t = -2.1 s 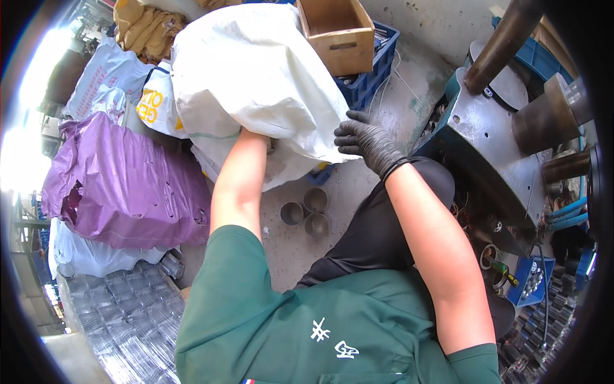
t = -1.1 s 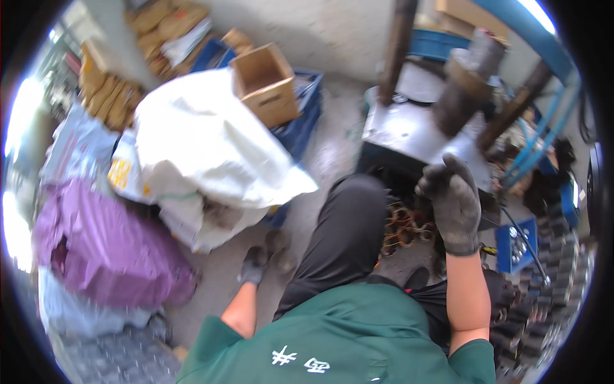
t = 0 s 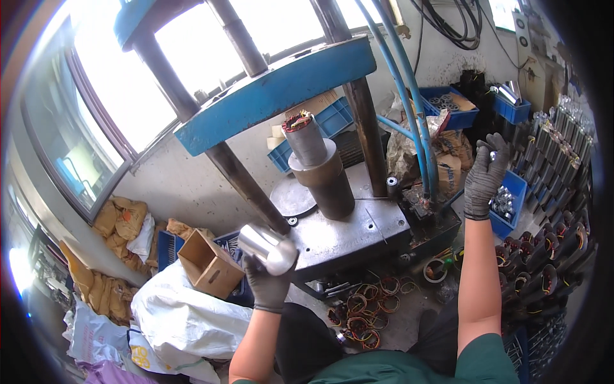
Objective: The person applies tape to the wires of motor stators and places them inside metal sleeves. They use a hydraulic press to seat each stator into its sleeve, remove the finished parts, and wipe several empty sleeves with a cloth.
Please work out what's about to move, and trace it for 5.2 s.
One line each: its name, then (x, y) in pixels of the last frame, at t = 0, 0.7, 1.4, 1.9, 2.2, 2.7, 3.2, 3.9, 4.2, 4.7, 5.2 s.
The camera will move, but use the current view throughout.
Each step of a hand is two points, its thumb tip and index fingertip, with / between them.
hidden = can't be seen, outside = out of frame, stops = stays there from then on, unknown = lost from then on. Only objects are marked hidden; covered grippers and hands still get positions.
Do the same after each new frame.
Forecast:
shiny steel sleeve: (267, 249) (250, 138) (265, 112) (281, 98) (288, 101) (286, 102) (295, 105) (302, 100) (302, 100) hidden hidden
blue press lever with steel knob: (459, 192) (461, 195) (461, 197) (461, 196) (463, 198) (465, 206) (460, 228) (462, 246) (462, 246) (474, 254) (469, 250)
left hand: (244, 259)/(265, 235) (254, 136)/(255, 137) (269, 108)/(270, 113) (291, 99)/(279, 95) (301, 109)/(278, 96) (305, 116)/(275, 104) (318, 131)/(297, 125) (323, 132)/(300, 123) (323, 132)/(299, 123) (320, 123)/(302, 119) (321, 125)/(301, 119)
right hand: (484, 147)/(492, 133) (490, 155)/(498, 143) (489, 157)/(498, 145) (490, 157)/(498, 146) (492, 154)/(494, 146) (498, 162)/(498, 141) (479, 263)/(478, 241) (471, 296)/(483, 292) (472, 293)/(483, 290) (479, 287)/(486, 285) (480, 290)/(486, 286)

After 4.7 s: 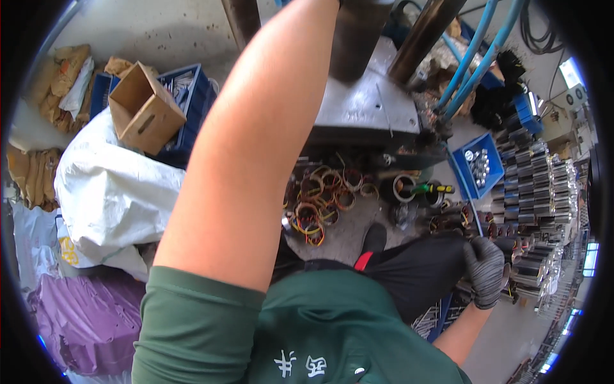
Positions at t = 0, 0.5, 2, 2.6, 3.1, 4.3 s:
blue press lever with steel knob: (472, 207) (470, 200) (468, 188) (469, 191) (471, 189) (474, 190)
right hand: (469, 246)/(473, 247) (468, 248)/(473, 248) (467, 246)/(471, 242) (469, 244)/(472, 242) (471, 244)/(475, 241) (478, 245)/(476, 231)

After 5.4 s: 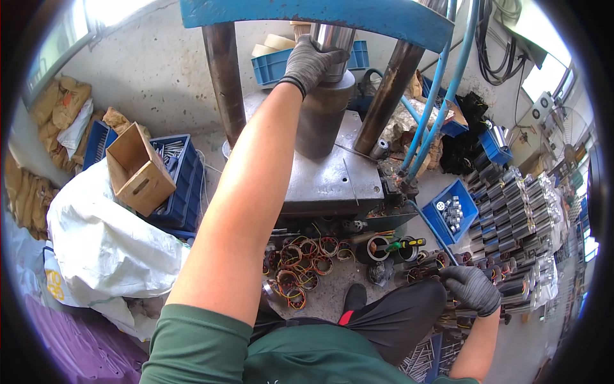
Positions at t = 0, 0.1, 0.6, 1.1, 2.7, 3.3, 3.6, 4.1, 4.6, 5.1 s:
shiny steel sleeve: (332, 48) (331, 48) (332, 48) (332, 48) (291, 163) (280, 168) (280, 178) (276, 185) (276, 189) (264, 182)
blue press lever with steel knob: (437, 237) (438, 235) (437, 236) (438, 233) (452, 231) stops
left hand: (349, 58)/(322, 46) (348, 58)/(321, 46) (349, 58)/(320, 45) (349, 59)/(320, 46) (293, 161)/(285, 165) (255, 141)/(245, 141) (268, 151)/(261, 145) (267, 144)/(263, 145) (282, 147)/(272, 148) (275, 149)/(265, 147)
right hand: (449, 281)/(444, 270) (453, 278)/(448, 268) (452, 281)/(444, 271) (458, 271)/(451, 260) (367, 256)/(375, 221) (283, 201)/(310, 168) (276, 210)/(311, 181) (269, 203)/(296, 194) (279, 200)/(291, 203) (273, 195)/(285, 199)

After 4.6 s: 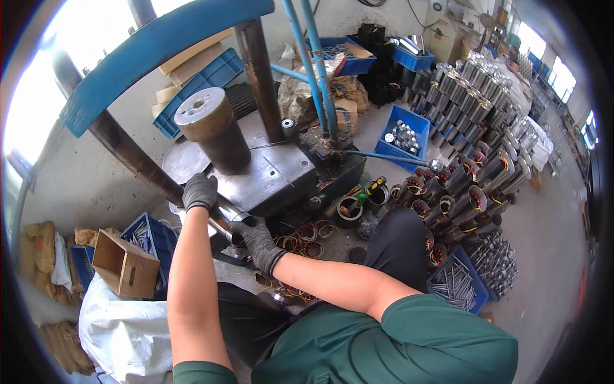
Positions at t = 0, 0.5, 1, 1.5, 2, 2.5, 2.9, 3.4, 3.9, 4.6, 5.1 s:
shiny steel sleeve: (225, 215) (212, 216) (219, 215) (212, 216) (218, 211) (227, 224) (286, 278) (428, 212) (391, 254) (387, 252) hidden
dull grey metal spacer tube: hidden hidden (252, 242) (250, 107) (198, 87) (195, 89) (195, 89) (195, 89) (195, 89) (195, 89) hidden
left hand: (211, 180)/(205, 185) (206, 185)/(200, 187) (204, 177)/(197, 183) (184, 194)/(185, 200) (189, 186)/(189, 192) (213, 194)/(211, 194) (314, 281)/(312, 267) (263, 219)/(258, 204) (270, 244)/(272, 235) (283, 251)/(283, 242) (264, 227)/(263, 216)
right hand: (229, 223)/(244, 219) (221, 222)/(236, 219) (259, 236)/(260, 233) (276, 115)/(257, 119) (194, 113)/(216, 72) (226, 152)/(234, 141) (302, 256)/(297, 257) (442, 236)/(435, 232) (394, 260)/(393, 262) (398, 250)/(401, 248) (328, 232)/(321, 225)

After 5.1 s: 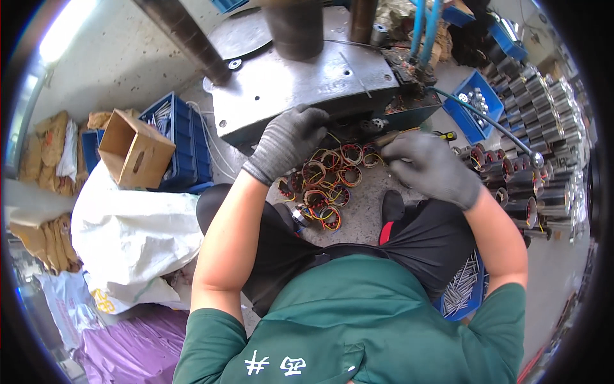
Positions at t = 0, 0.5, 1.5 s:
motor stator with red windings: (303, 215) (298, 216) (362, 109)
left hand: (320, 131)/(324, 118) (333, 117)/(331, 106) (332, 122)/(329, 87)
right hand: (400, 167)/(394, 154) (302, 222)/(299, 213) (377, 119)/(368, 107)

